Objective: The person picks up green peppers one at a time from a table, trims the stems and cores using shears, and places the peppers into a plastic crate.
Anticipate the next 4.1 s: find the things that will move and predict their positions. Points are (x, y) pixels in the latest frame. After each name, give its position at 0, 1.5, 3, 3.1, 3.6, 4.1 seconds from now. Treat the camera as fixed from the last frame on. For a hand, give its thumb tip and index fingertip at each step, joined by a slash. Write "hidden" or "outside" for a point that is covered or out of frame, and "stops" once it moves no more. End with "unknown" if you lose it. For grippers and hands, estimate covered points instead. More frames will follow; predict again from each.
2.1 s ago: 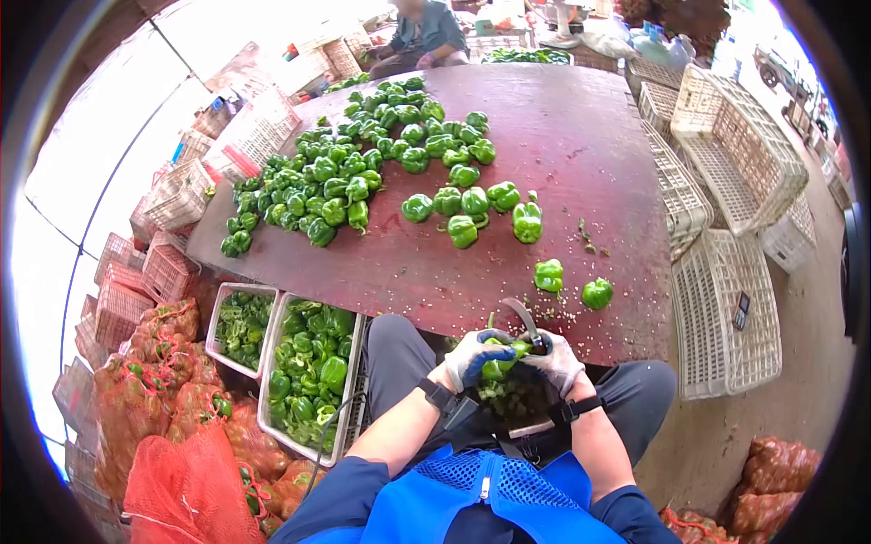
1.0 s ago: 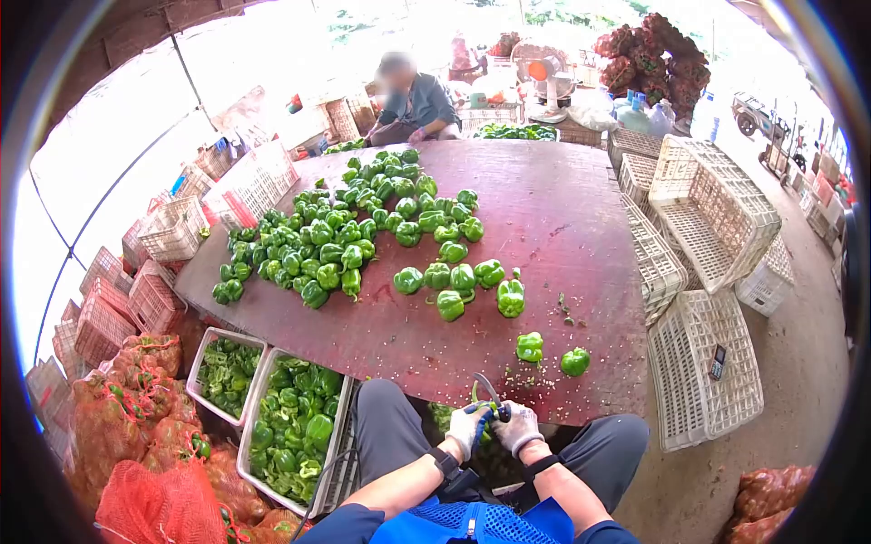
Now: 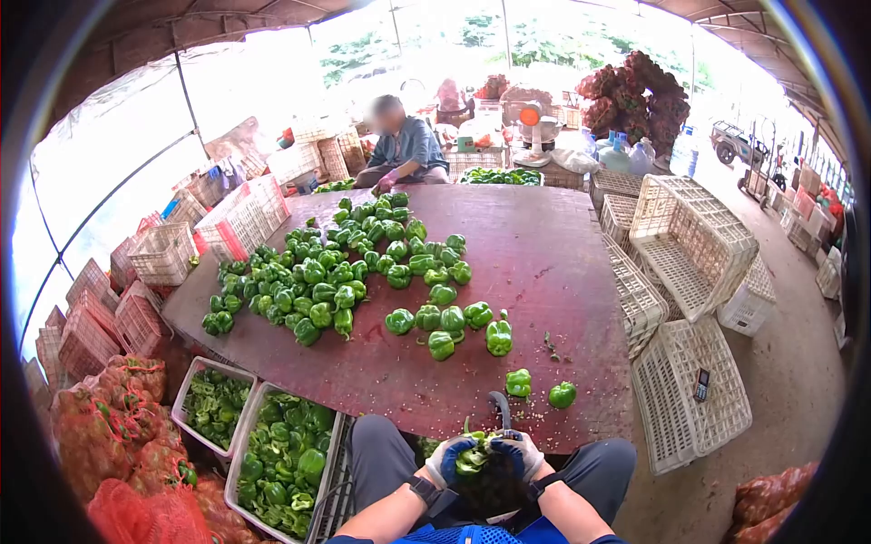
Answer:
curved-blade knife: (505, 416) (487, 430) (524, 407) (522, 410) (522, 414) (529, 409)
green bell pepper: (519, 384) (519, 384) (507, 403) (505, 406) (490, 405) (503, 428)
left hand: (470, 443)/(483, 439) (293, 485)/(270, 469) (510, 414)/(504, 391) (509, 416)/(503, 395) (492, 413)/(485, 392) (502, 444)/(493, 420)
right hand: (491, 443)/(487, 441) (482, 453)/(481, 442) (521, 422)/(525, 412) (518, 424)/(522, 412) (513, 430)/(517, 426) (512, 432)/(509, 425)

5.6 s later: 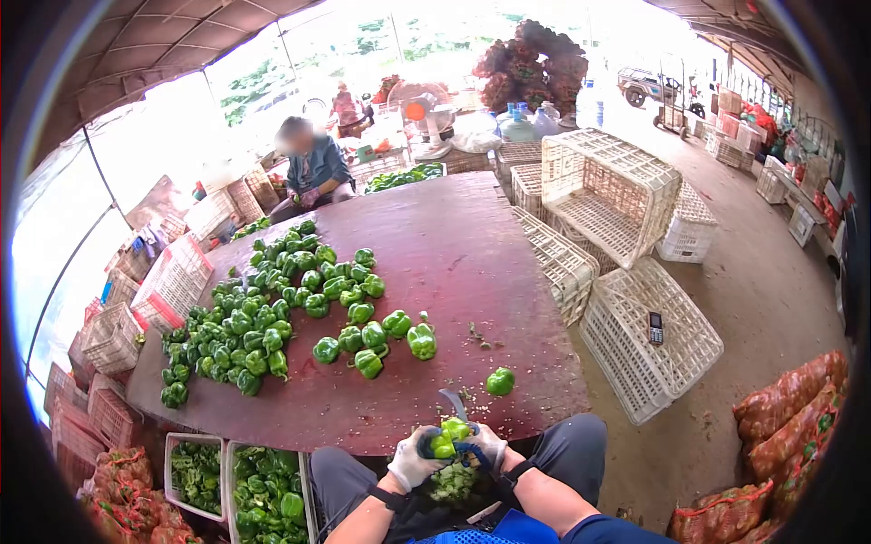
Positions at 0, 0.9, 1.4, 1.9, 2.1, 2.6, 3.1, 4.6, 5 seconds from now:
curved-blade knife: (461, 412) (453, 417) (445, 423) (438, 432) (433, 436) (436, 458) (486, 396) (451, 434) (449, 434)
green bell pepper: (449, 437) (439, 441) (431, 445) (267, 467) (259, 518) hidden hidden hidden hidden
green bell pepper: (499, 382) (499, 382) (499, 382) (499, 382) (499, 382) (499, 382) (499, 382) (432, 425) (431, 425)
left hand: (449, 460)/(437, 431) (437, 456)/(431, 432) (434, 449)/(431, 428) (266, 466)/(254, 455) (268, 518)/(246, 509) (303, 528)/(277, 518) (349, 410)/(345, 398) (435, 435)/(421, 417) (432, 433)/(419, 417)
right hand: (450, 443)/(444, 428) (451, 453)/(443, 439) (443, 460)/(436, 433) (444, 461)/(439, 449) (441, 464)/(435, 452) (445, 474)/(441, 467) (473, 415)/(474, 410) (449, 435)/(451, 426) (448, 436)/(450, 428)

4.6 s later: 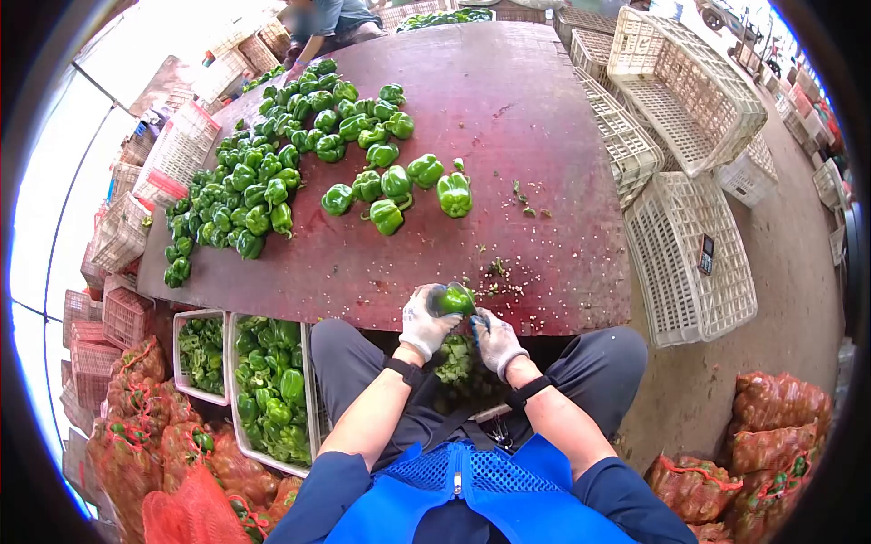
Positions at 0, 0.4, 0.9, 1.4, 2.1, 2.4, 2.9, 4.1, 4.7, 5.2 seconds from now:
curved-blade knife: (475, 317) (473, 316) (485, 304) (500, 293) (493, 296) (479, 305) (477, 299) (444, 327) (452, 322) (471, 290)
green bell pepper: (455, 301) (452, 300) (454, 295) (468, 313) (467, 320) (464, 326) (461, 324) (272, 406) hidden hidden
green bell pepper: (385, 216) (385, 216) (385, 216) (385, 216) (385, 216) (385, 216) (385, 216) (385, 216) (385, 216) (407, 232)
left hand: (457, 316)/(443, 291) (454, 312)/(441, 290) (453, 309)/(443, 284) (475, 334)/(462, 308) (470, 339)/(468, 311) (468, 329)/(473, 317) (462, 334)/(465, 318) (307, 414)/(289, 404) (305, 290)/(296, 280) (413, 246)/(402, 217)
right hand: (474, 318)/(476, 306) (472, 319)/(474, 308) (475, 324)/(481, 311) (482, 318)/(477, 313) (478, 328)/(477, 311) (469, 339)/(473, 307) (473, 336)/(468, 307) (447, 354)/(443, 340) (450, 341)/(455, 325) (465, 311)/(468, 307)

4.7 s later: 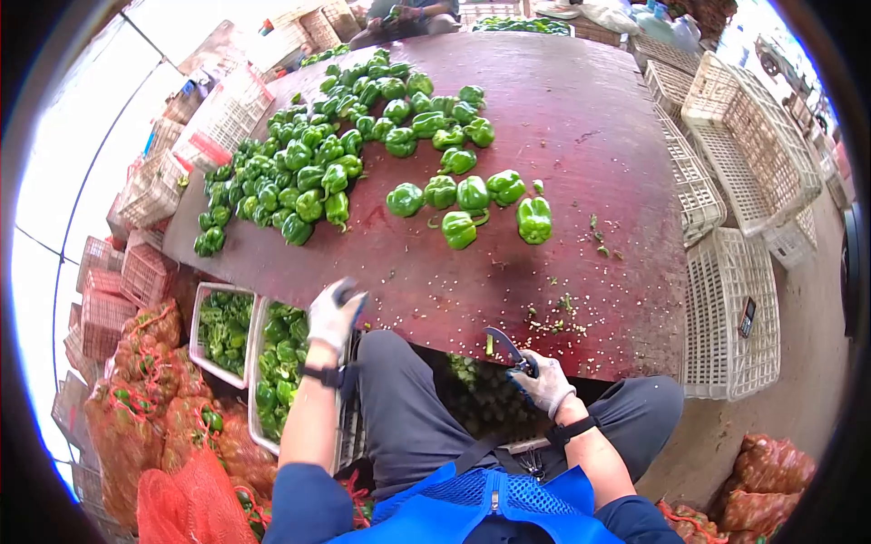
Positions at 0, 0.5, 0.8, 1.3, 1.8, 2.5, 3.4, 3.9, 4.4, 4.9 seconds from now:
curved-blade knife: (514, 355) (541, 326) (543, 324) (531, 338) (538, 346) (567, 329) (561, 328) (554, 328) (549, 335) (550, 328)
green bell pepper: (459, 228) (481, 252) (512, 313) (517, 320) (504, 313) (539, 349) (527, 353) (526, 359) (519, 368) (512, 361)
left hand: (362, 297)/(351, 283) (486, 268)/(478, 235) (514, 331)/(510, 293) (527, 337)/(512, 306) (511, 314)/(501, 294) (538, 359)/(536, 339) (527, 351)/(522, 330) (535, 351)/(534, 345) (524, 368)/(532, 357) (519, 359)/(518, 346)
right hand: (511, 375)/(516, 358) (533, 348)/(534, 342) (538, 342)/(538, 335) (524, 349)/(528, 340) (530, 368)/(535, 357) (541, 366)/(545, 341) (543, 358)/(544, 344) (532, 368)/(540, 337) (528, 382)/(536, 342) (525, 371)/(535, 350)

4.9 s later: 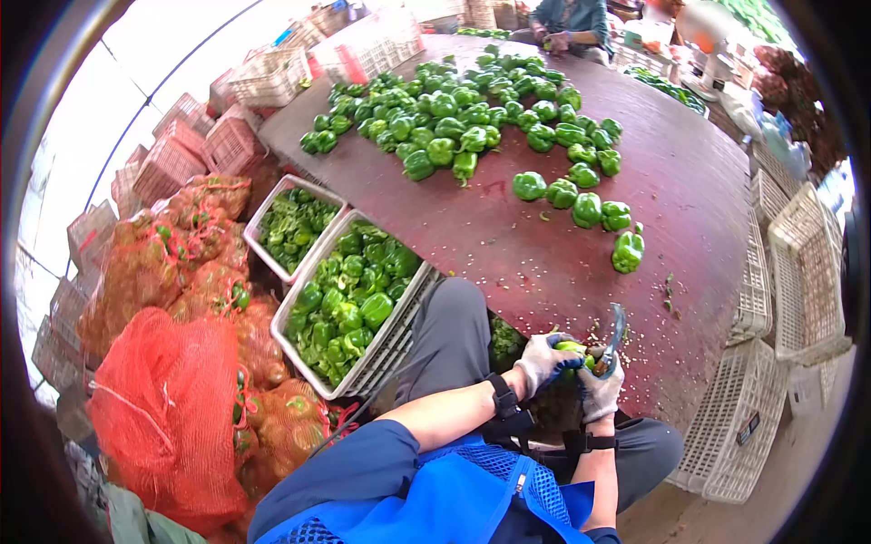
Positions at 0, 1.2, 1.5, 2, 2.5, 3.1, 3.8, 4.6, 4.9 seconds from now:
curved-blade knife: (614, 339) (569, 340) (578, 341) (600, 340) (603, 343) (584, 350) (562, 356) (593, 333) (598, 336)
green bell pepper: (529, 186) (529, 186) (529, 186) (529, 186) (529, 186) (529, 186) (529, 186) (533, 204) (572, 312)
left hand: (578, 355)/(580, 344) (304, 337)/(301, 338) (378, 281)/(379, 267) (573, 362)/(575, 342) (573, 371)/(579, 354) (555, 362)/(561, 354) (404, 248)/(396, 232) (533, 214)/(519, 198) (560, 321)/(571, 292)
right hand: (579, 367)/(594, 353) (548, 372)/(557, 352) (555, 367)/(570, 347) (574, 368)/(590, 345) (583, 372)/(590, 351) (570, 381)/(573, 355) (558, 377)/(563, 356) (583, 348)/(581, 349) (592, 348)/(592, 347)

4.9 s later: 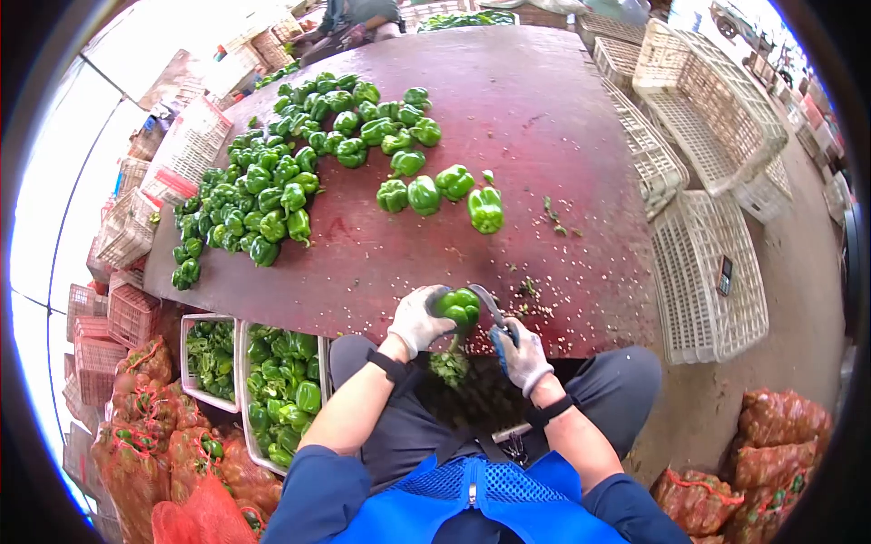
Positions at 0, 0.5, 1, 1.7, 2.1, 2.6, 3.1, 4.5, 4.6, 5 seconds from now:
curved-blade knife: (495, 316) (497, 337) (522, 318) (543, 308) (533, 313) (523, 317) (526, 323) (531, 303) (538, 301) (510, 315)
green bell pepper: (457, 309) (474, 317) (489, 336) (503, 346) (498, 347) (499, 349) (494, 363) (485, 347) (483, 347) (373, 333)
left hand: (451, 323)/(446, 289) (469, 326)/(454, 304) (487, 350)/(482, 319) (493, 361)/(498, 332) (501, 366)/(502, 328) (508, 355)/(495, 320) (490, 347)/(502, 336) (477, 342)/(476, 325) (472, 337)/(470, 320) (355, 329)/(351, 317)
right hand: (495, 331)/(497, 327) (495, 351)/(503, 344) (501, 350)/(502, 334) (528, 336)/(518, 334) (513, 348)/(509, 328) (505, 354)/(506, 332) (509, 368)/(503, 331) (501, 348)/(504, 324) (507, 344)/(508, 321) (489, 356)/(493, 338)

